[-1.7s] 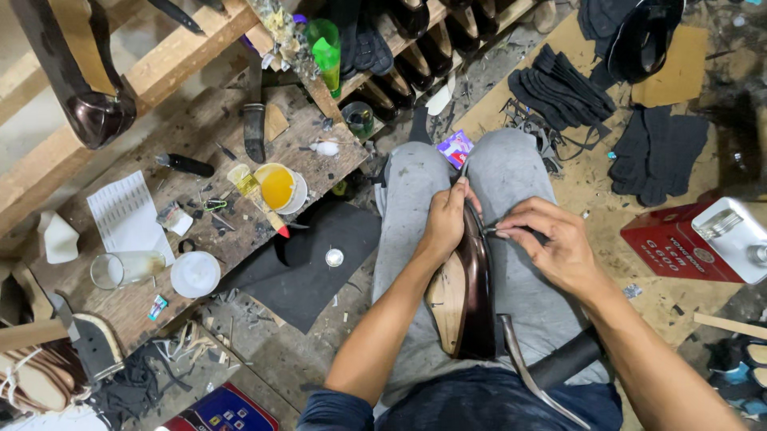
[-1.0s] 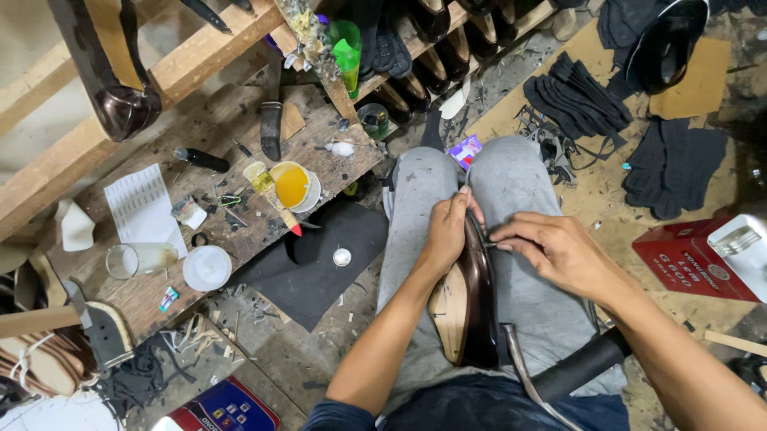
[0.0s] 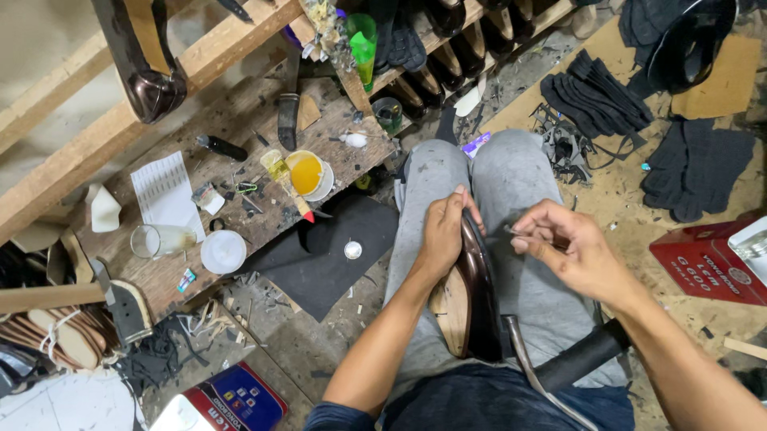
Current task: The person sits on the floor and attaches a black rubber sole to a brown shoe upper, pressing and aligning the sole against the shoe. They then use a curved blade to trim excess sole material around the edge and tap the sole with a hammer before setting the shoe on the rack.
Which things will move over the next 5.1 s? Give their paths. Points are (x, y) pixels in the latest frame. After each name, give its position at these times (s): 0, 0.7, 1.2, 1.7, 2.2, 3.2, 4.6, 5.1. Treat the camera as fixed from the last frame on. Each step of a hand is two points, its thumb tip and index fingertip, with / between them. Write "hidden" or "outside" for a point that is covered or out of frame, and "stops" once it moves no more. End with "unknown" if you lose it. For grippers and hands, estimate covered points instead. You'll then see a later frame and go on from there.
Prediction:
small metal-tipped trimming tool with dark handle: (519, 233) (502, 245) (500, 241) (499, 245) (507, 241) (492, 263) stops
right hand: (519, 245)/(516, 233) (526, 250)/(505, 238) (511, 244)/(504, 237) (515, 248)/(502, 241) (530, 250)/(502, 221) (507, 264)/(498, 255) (513, 268)/(504, 259) (501, 265)/(494, 258)

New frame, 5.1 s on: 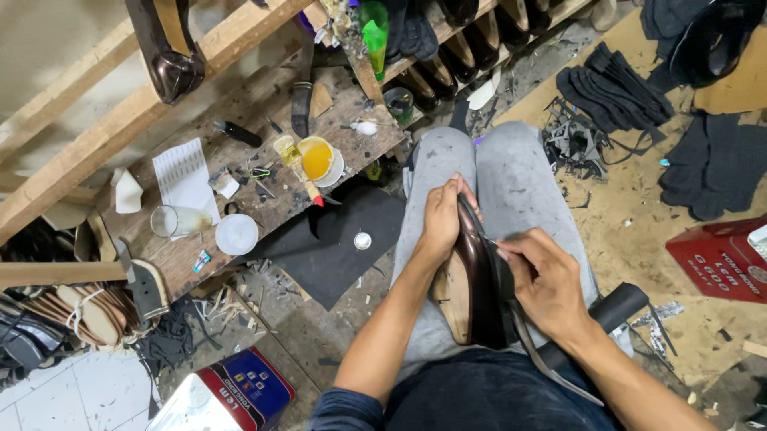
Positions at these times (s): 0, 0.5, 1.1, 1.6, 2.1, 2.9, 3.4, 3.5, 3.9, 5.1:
small metal-tipped trimming tool with dark handle: (496, 245) (490, 244) (492, 246) (500, 254) (498, 242) (495, 244) (498, 244) (498, 253) (522, 249) (483, 246)
left hand: (455, 174)/(472, 202) (448, 175)/(466, 202) (448, 176)/(466, 203) (451, 175)/(468, 203) (451, 175)/(469, 203) (452, 175)/(469, 203) (451, 174)/(469, 203) (451, 175)/(468, 202) (450, 171)/(469, 199) (438, 183)/(463, 218)
right hand: (507, 249)/(499, 241) (504, 253)/(501, 249) (504, 255)/(501, 249) (508, 260)/(501, 251) (501, 248)/(500, 241) (505, 249)/(503, 241) (511, 250)/(508, 242) (510, 255)/(505, 246) (531, 249)/(525, 243) (497, 254)/(490, 242)

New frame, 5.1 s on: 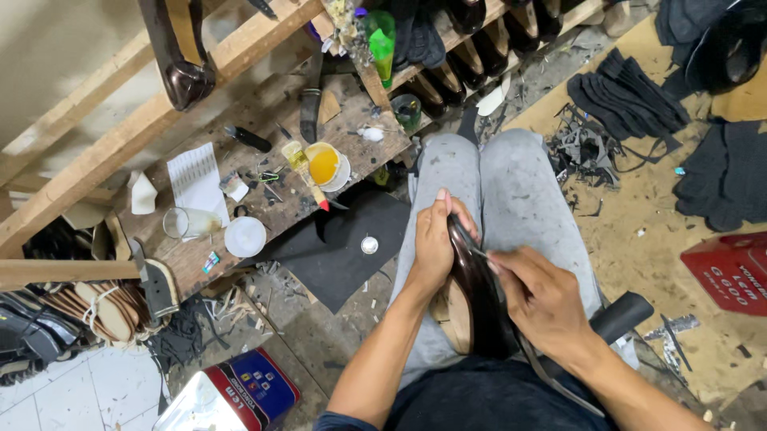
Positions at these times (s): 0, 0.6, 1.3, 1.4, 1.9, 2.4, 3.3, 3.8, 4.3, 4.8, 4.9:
glossy brown shoe with black sole on a wooden last: (472, 290) (474, 293) (474, 295) (471, 292) (472, 292) (469, 295) (468, 296) (469, 292) (465, 286) (446, 191) (456, 189)
small metal-tipped trimming tool with dark handle: (485, 255) (477, 243) (475, 245) (478, 253) (480, 250) (472, 257) (470, 257) (479, 260) (482, 265) (512, 195) (509, 190)
left hand: (441, 191)/(466, 226) (441, 198)/(467, 234) (440, 200)/(466, 234) (438, 198)/(465, 233) (438, 199)/(465, 235) (429, 202)/(455, 236) (428, 203)/(452, 236) (429, 197)/(453, 226) (426, 188)/(449, 216) (414, 127)/(447, 165) (435, 121)/(459, 158)
right hand: (499, 262)/(492, 250) (497, 259)/(489, 249) (497, 262)/(486, 250) (497, 264)/(487, 254) (496, 259)/(488, 250) (490, 264)/(482, 254) (489, 261)/(478, 251) (498, 266)/(486, 257) (498, 274)/(489, 263) (518, 202)/(515, 193) (516, 195)/(514, 182)

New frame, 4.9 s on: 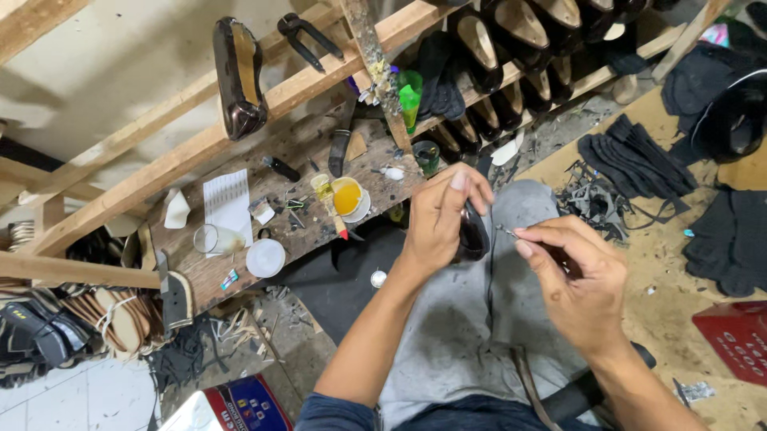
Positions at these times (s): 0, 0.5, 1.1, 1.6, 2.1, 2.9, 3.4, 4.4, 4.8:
glossy brown shoe with black sole on a wooden last: (471, 232) (466, 226) (480, 228) (473, 227) (482, 225) (467, 214) (457, 209) (433, 215) (483, 238)
small metal-tipped trimming tool with dark handle: (519, 237) (492, 232) (496, 237) (492, 237) (498, 225) (498, 230) (505, 219) (538, 208) (586, 203)
left hand: (456, 173)/(475, 205) (439, 170)/(480, 191) (457, 174)/(499, 196) (447, 170)/(490, 193) (453, 169)/(495, 191) (439, 153)/(485, 176) (425, 142)/(471, 164) (378, 146)/(409, 159) (372, 153)/(401, 165)
right hand: (525, 243)/(523, 231) (509, 239)/(504, 224) (517, 251)/(509, 236) (516, 247)/(505, 233) (519, 239)/(509, 224) (520, 239)/(513, 227) (512, 230)/(512, 218) (541, 217)/(543, 200) (587, 213)/(584, 202)

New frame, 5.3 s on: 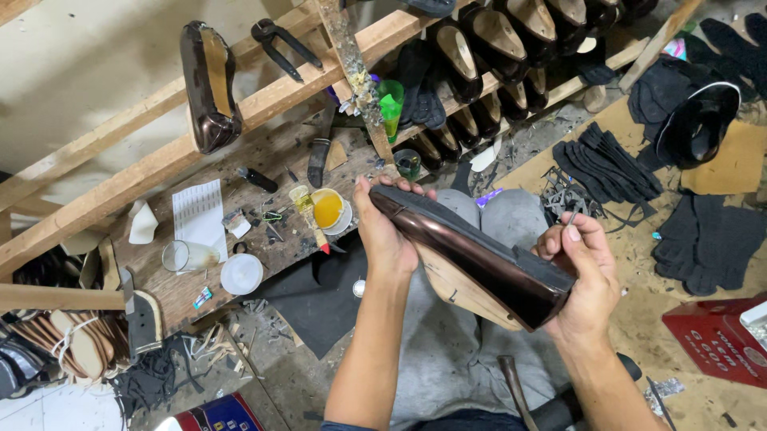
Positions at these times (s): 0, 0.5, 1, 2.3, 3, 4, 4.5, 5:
glossy brown shoe with black sole on a wooden last: (470, 259) (471, 261) (481, 261) (503, 227) (481, 247) (479, 233) (471, 235) (468, 235)
small metal-tipped trimming tool with dark handle: (568, 225) (561, 238) (542, 248) (603, 197) (553, 285) (552, 291) (528, 290) (523, 284)
left hand: (358, 177)/(388, 188) (361, 180)/(394, 187) (422, 205)/(426, 174) (390, 192)/(413, 184) (441, 226)/(468, 214) (477, 256)/(489, 245) (472, 251)/(481, 238) (471, 251)/(481, 240)
right hand: (572, 231)/(566, 221) (563, 244)/(558, 234) (548, 257)/(544, 249) (601, 207)/(596, 198) (557, 287)/(560, 283) (556, 306)/(555, 290) (532, 301)/(530, 285) (525, 288)/(520, 271)

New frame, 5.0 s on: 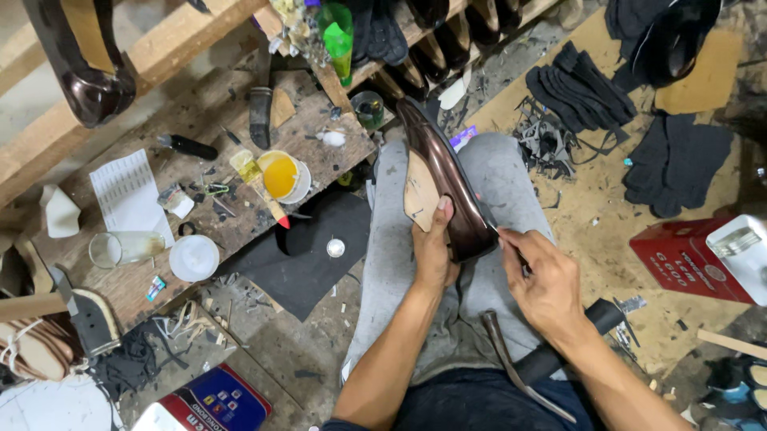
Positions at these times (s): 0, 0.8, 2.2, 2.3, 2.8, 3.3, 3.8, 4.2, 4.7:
glossy brown shoe with black sole on a wooden last: (440, 186) (441, 185) (445, 181) (447, 183) (451, 199) (430, 193) (412, 185) (407, 189) (405, 189)
small metal-tipped trimming tool with dark handle: (502, 236) (495, 220) (512, 238) (504, 228) (551, 236) (534, 250) (504, 242) (503, 247) (494, 244)
left hand: (444, 203)/(454, 189) (442, 199)/(453, 189) (440, 192)/(444, 180) (443, 192)/(450, 183) (425, 189)/(461, 187) (401, 188)/(444, 179) (397, 197)/(434, 178) (385, 198)/(425, 176) (386, 200)/(424, 182)
right hand: (504, 240)/(499, 222) (500, 233)/(497, 216) (517, 247)/(515, 232) (512, 245)/(510, 230) (560, 251)/(559, 237) (540, 257)/(536, 242) (523, 254)/(513, 243) (512, 262)/(513, 249) (513, 259)/(508, 247)

